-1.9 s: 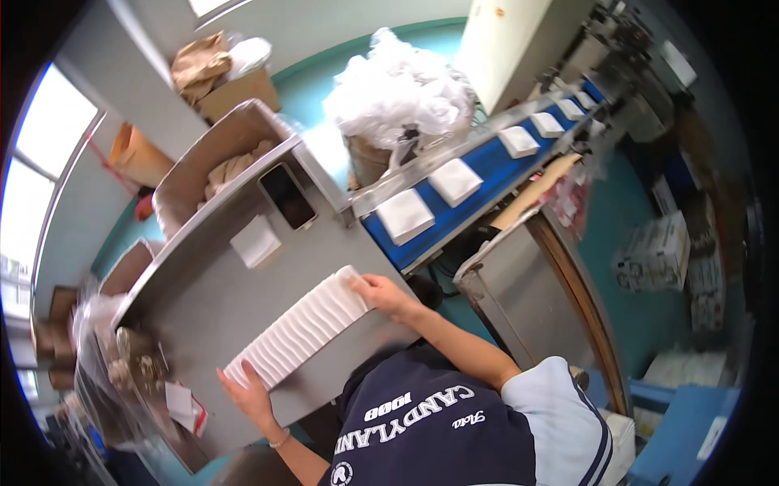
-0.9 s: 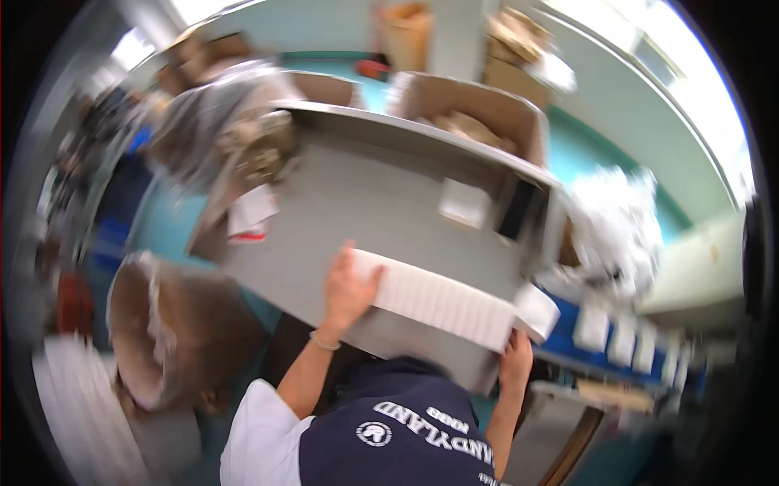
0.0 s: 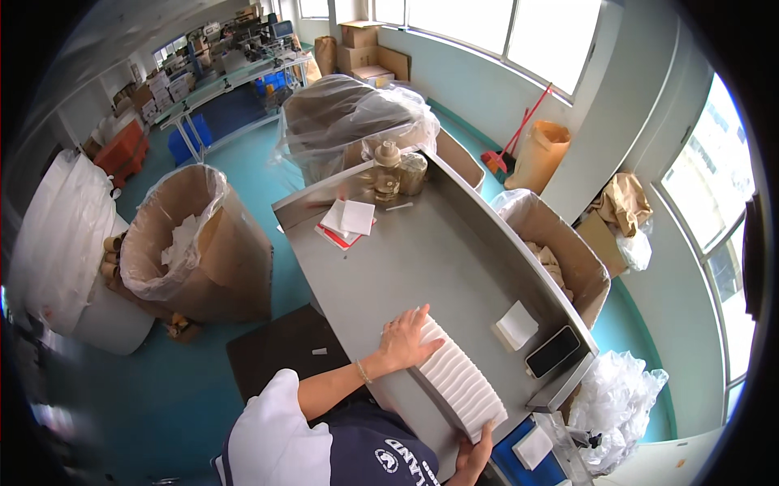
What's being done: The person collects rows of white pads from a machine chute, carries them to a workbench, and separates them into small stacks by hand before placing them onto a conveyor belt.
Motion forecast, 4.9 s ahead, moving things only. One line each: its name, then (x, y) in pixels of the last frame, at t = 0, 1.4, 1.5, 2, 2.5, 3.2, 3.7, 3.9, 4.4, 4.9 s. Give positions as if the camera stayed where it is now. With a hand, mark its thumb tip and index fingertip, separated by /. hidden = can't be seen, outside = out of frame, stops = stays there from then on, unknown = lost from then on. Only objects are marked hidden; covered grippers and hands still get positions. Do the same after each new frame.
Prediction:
row of white pads: (456, 377) (455, 382) (459, 385) (456, 386) (460, 387) (462, 388) (465, 399) (464, 395) (471, 399) (470, 398)
small stack of white pads: hidden hidden hidden hidden hidden hidden hidden hidden (508, 430) (530, 452)
left hand: (440, 342)/(425, 305) (450, 354)/(435, 315) (454, 355)/(439, 315) (455, 361)/(440, 319) (462, 375)/(450, 330) unknown
right hand: (494, 421)/(483, 415) (485, 429)/(476, 420) (491, 438)/(485, 429) (483, 427)/(478, 420) (490, 418)/(484, 411) (486, 419)/(481, 411) (488, 423)/(483, 419) (487, 422)/(481, 414) (496, 442)/(494, 434) (487, 419)/(481, 413)

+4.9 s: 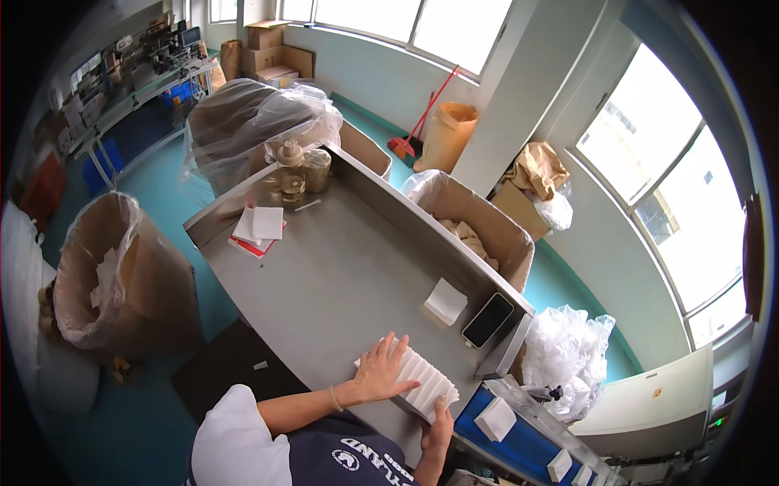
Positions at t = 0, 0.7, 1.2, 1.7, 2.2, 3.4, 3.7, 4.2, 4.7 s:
row of white pads: (419, 382) (419, 385) (425, 388) (428, 394) (432, 399) (431, 399) (429, 400) (431, 406) (427, 401)
left hand: (420, 385)/(404, 337) (417, 386)/(404, 339) (423, 397)/(413, 349) (428, 409)/(425, 360) (429, 407)/(426, 360) (428, 412)/(438, 370) (428, 418)/(439, 371) (429, 418)/(428, 379) (426, 418)/(424, 379)
right hand: (442, 398)/(435, 393) (442, 415)/(441, 406) (448, 405)/(440, 398) (443, 403)/(441, 401) (465, 415)/(453, 409) (460, 419)/(449, 414) (441, 409)/(430, 402) (444, 408)/(437, 402) (461, 423)/(451, 417)

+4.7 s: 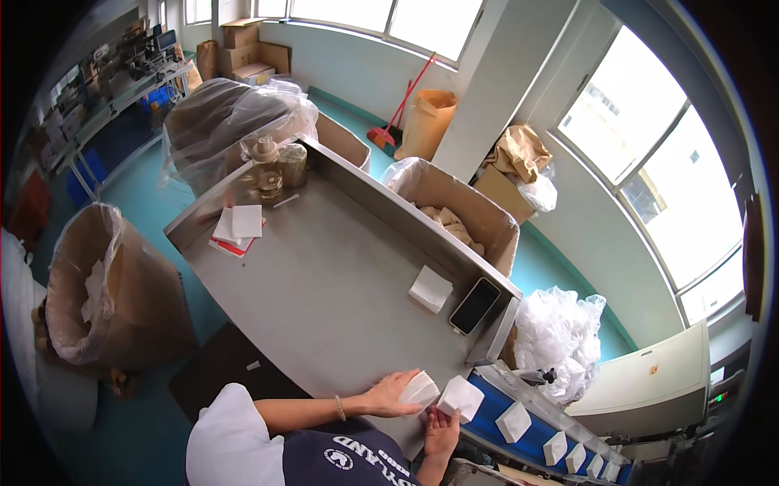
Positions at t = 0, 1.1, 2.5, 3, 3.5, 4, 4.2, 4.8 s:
left hand: (420, 408)/(416, 369) (412, 414)/(413, 377) (392, 399)/(406, 374) (388, 394)/(403, 372) (404, 387)/(412, 364) outside outside outside
right hand: (457, 412)/(446, 406) (424, 412)/(417, 407) (531, 435)/(536, 453) (460, 454)/(461, 455) outside outside outside outside

